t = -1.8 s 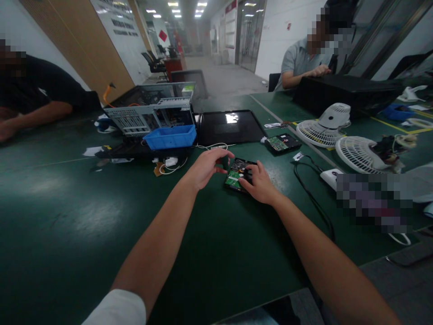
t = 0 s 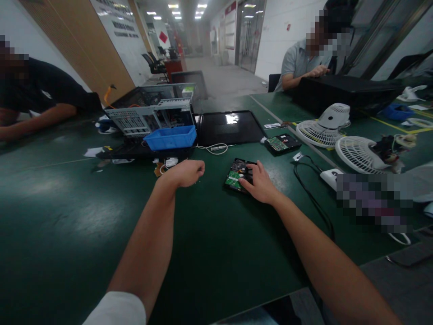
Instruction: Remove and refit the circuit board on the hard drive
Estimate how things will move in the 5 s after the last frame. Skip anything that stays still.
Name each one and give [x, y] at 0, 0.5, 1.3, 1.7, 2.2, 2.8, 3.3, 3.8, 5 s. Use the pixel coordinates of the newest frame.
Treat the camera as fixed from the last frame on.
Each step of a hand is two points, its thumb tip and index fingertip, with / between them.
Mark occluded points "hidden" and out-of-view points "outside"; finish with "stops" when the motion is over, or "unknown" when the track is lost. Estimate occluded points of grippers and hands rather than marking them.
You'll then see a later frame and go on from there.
left hand: [201, 174]/[202, 175] [194, 183]/[192, 184] [194, 180]/[195, 182] [194, 177]/[195, 180] [223, 182]/[224, 183] [226, 181]/[227, 181] [223, 180]/[224, 182] [224, 180]/[224, 183] [230, 182]/[227, 185]
right hand: [241, 179]/[247, 166] [242, 179]/[247, 166] [242, 180]/[246, 166] [242, 180]/[246, 166] [239, 187]/[239, 169] stops

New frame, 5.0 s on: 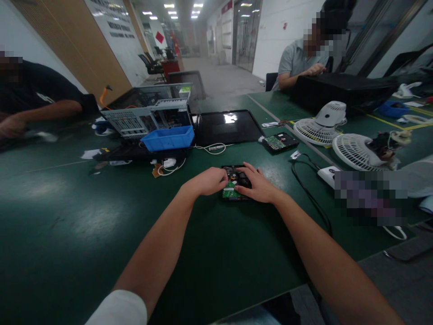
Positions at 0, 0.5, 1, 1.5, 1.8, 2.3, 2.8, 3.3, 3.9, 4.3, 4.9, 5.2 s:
screwdriver with dark green handle: hidden [221, 172] [220, 171] [219, 170] hidden hidden hidden [207, 172] [219, 150] [221, 154] stops
left hand: [228, 182]/[225, 184] [228, 176]/[228, 177] [230, 174]/[230, 176] [227, 174]/[228, 175] [223, 180]/[219, 183] [226, 186]/[217, 193] [230, 189]/[219, 195] [215, 169]/[220, 166] [225, 157]/[224, 145] [228, 160]/[227, 150] stops
right hand: [237, 187]/[236, 170] [236, 176]/[234, 173] [233, 178]/[231, 177] [234, 179]/[234, 178] [234, 184]/[233, 183] [232, 182]/[230, 184] [238, 178]/[236, 179] [239, 183]/[245, 168] [248, 193]/[244, 164] [242, 177]/[242, 166] stops

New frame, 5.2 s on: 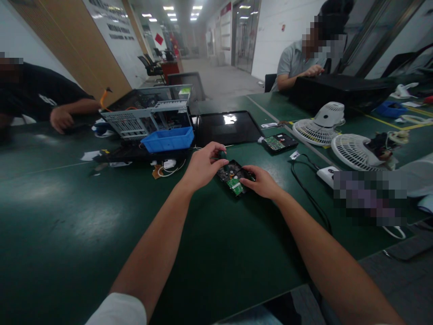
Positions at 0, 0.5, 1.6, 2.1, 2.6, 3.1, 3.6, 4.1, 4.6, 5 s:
screwdriver with dark green handle: [221, 155] [221, 158] hidden [227, 166] stops
left hand: [227, 161]/[226, 151] [226, 162]/[234, 151] [237, 159]/[239, 156] [232, 156]/[233, 157] [229, 155]/[235, 158] [228, 153]/[232, 157] [230, 153]/[233, 156] [229, 153]/[235, 156] [226, 152]/[230, 155] [229, 153]/[231, 154]

